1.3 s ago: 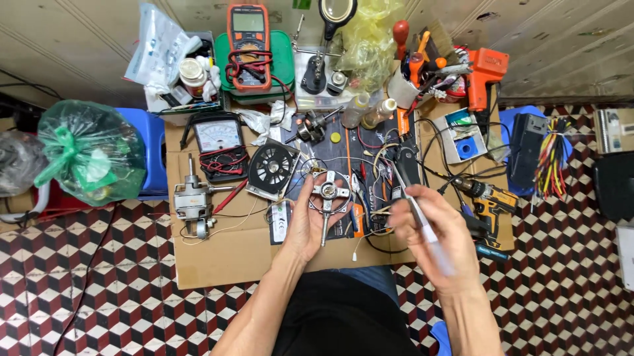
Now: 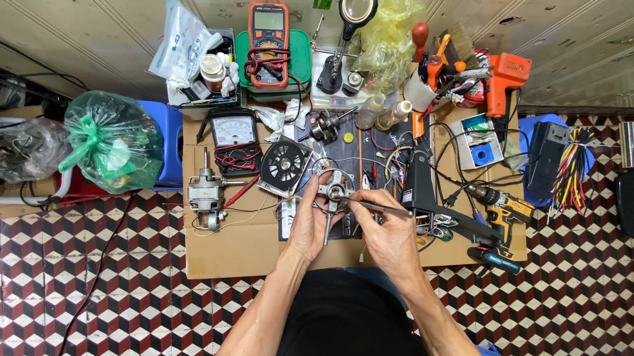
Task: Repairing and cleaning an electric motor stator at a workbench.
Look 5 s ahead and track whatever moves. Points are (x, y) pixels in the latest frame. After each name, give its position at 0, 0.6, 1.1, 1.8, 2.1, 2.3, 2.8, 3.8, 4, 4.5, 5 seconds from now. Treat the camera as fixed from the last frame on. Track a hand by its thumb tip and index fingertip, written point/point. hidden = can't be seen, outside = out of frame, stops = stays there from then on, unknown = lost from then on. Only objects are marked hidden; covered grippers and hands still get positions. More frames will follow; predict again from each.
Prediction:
left hand: (311, 179)/(330, 172) (323, 182)/(336, 176) (319, 180)/(338, 176) (318, 184)/(338, 177) (317, 183)/(340, 178) (317, 183)/(338, 179) (319, 183)/(337, 178) (322, 182)/(339, 178) (323, 183)/(339, 178) (326, 182)/(345, 179) (318, 182)/(339, 176)
right hand: (354, 206)/(354, 197) (355, 206)/(353, 195) (357, 201)/(356, 195) (361, 205)/(360, 196) (357, 207)/(354, 201) (353, 211)/(349, 204) (351, 207)/(351, 197) (358, 215)/(358, 204) (362, 212)/(361, 201) (358, 213)/(357, 202) (381, 209)/(381, 199)

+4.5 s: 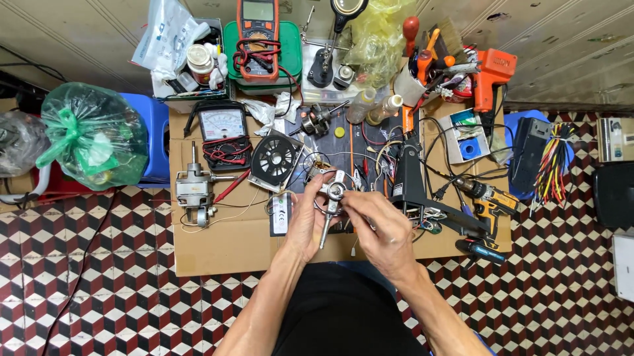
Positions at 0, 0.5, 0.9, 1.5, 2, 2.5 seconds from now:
right hand: (350, 208)/(349, 197) (373, 204)/(373, 194) (392, 205)/(392, 195) (371, 210)/(373, 200) (347, 212)/(346, 201) (358, 212)/(358, 199)

